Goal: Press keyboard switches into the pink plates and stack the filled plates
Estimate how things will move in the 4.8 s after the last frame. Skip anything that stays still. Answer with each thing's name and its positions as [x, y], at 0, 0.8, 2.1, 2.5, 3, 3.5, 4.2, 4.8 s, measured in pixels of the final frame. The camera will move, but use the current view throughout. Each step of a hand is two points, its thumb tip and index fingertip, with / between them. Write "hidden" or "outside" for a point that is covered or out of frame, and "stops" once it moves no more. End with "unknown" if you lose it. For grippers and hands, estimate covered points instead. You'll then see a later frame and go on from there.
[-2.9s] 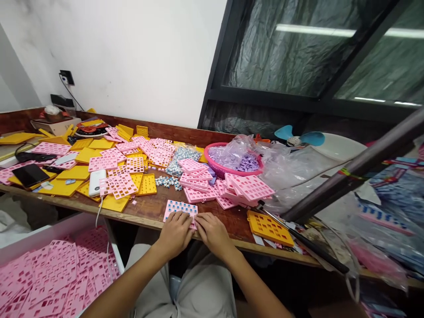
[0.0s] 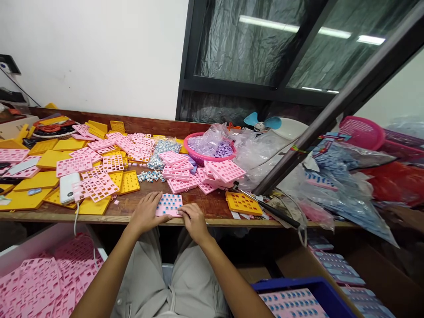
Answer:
pink plate filled with blue switches: [169, 205] [173, 205] [220, 207] stops
left hand: [169, 215]/[164, 193] [174, 218]/[169, 192] [162, 212]/[167, 211] [158, 196]/[163, 194] [151, 179]/[153, 178] [144, 188]/[146, 187] [146, 194]/[147, 192] [144, 193]/[147, 193]
right hand: [181, 211]/[176, 211] [185, 216]/[182, 210] [203, 217]/[207, 201] [162, 185]/[158, 184] [159, 178]/[158, 180] [153, 187]/[153, 189] [146, 193]/[147, 193] [149, 194]/[149, 192]

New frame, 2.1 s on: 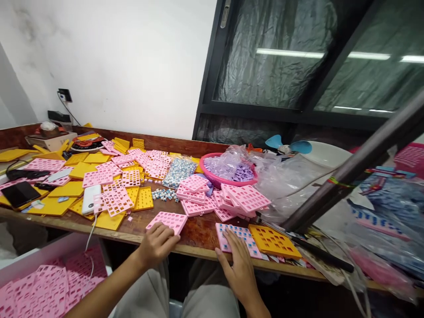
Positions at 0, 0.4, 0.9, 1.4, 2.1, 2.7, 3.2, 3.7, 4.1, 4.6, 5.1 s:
left hand: [174, 237]/[178, 237] [171, 218]/[175, 216] [164, 198]/[166, 197] [157, 207]/[159, 206] [159, 213]/[160, 211] [157, 212]/[159, 212] [157, 212]/[160, 212] [157, 213]/[159, 213] [156, 197]/[155, 197] [160, 195]/[160, 195] [159, 215]/[159, 215]
right hand: [219, 250]/[224, 231] [175, 206]/[171, 204] [172, 197]/[171, 199] [166, 207]/[166, 209] [159, 212]/[159, 212] [161, 213]/[162, 211] [161, 213]/[161, 212] [160, 196]/[158, 197] [172, 208]/[169, 206] [166, 214]/[165, 213] [167, 213]/[166, 213]

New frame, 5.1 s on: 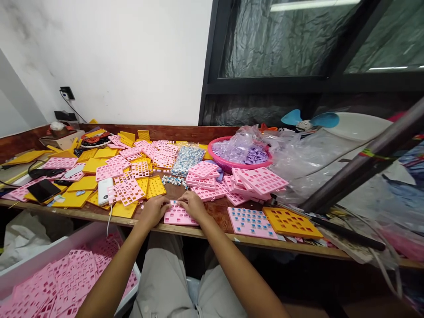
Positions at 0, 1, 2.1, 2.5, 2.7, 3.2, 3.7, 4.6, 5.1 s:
right hand: [178, 202]/[177, 202] [180, 189]/[180, 189] [180, 203]/[180, 204] [183, 204]/[180, 203] [187, 205]/[182, 200] [185, 202]/[179, 200] [181, 209]/[178, 202] [181, 186]/[178, 186] [190, 204]/[183, 203]

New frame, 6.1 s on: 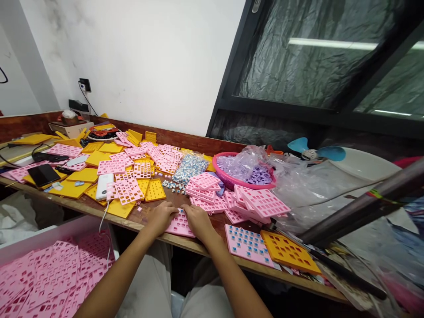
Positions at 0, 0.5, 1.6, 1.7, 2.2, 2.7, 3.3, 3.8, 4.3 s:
left hand: [176, 213]/[180, 213] [177, 212]/[177, 214] [178, 191]/[177, 190] [178, 190]/[178, 190] [180, 213]/[183, 214] [179, 216]/[181, 215] [179, 216]/[182, 213] [173, 210]/[179, 207] [167, 216]/[169, 216]
right hand: [188, 212]/[182, 208] [182, 201]/[181, 200] [194, 214]/[188, 210] [195, 213]/[189, 209] [193, 214]/[190, 215] [192, 213]/[190, 215] [190, 220]/[189, 215] [181, 187]/[180, 189] [179, 192]/[179, 196]

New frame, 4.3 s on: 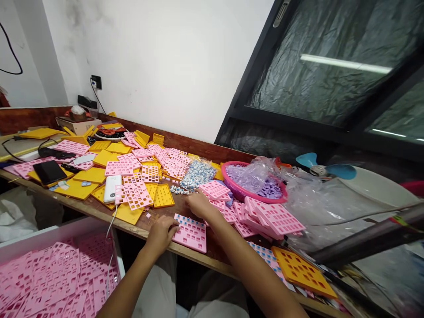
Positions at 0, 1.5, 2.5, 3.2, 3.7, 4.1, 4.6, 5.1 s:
left hand: [178, 225]/[180, 225] [182, 229]/[182, 227] [185, 220]/[192, 218] [182, 227]/[188, 232] [181, 224]/[186, 223] [185, 226]/[186, 227] stops
right hand: [189, 200]/[188, 203] [192, 225]/[191, 223] [192, 223]/[190, 222] [191, 223]/[189, 225] [188, 205]/[183, 205] [182, 197]/[180, 197] [198, 228]/[193, 227] [196, 225]/[193, 226]

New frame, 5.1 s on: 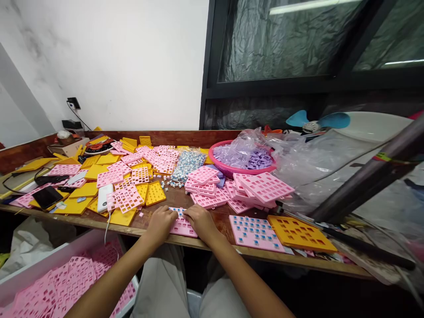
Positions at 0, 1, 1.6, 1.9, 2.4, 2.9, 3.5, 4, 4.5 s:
stack of empty pink plates: [203, 181] [205, 179] [209, 181] [210, 182] [208, 181] [211, 180] stops
left hand: [175, 218]/[174, 220] [191, 197]/[192, 185] [192, 198]/[197, 190] [192, 195]/[199, 191] [182, 197]/[186, 195] [176, 199]/[180, 196] [179, 199]/[179, 197] [180, 195]/[184, 192] [176, 219]/[182, 218]
right hand: [185, 213]/[183, 215] [195, 190]/[193, 184] [198, 192]/[194, 184] [201, 192]/[198, 187] [196, 193]/[195, 187] [184, 195]/[179, 194] [198, 212]/[194, 209] [194, 217]/[189, 215] [191, 222]/[186, 218]

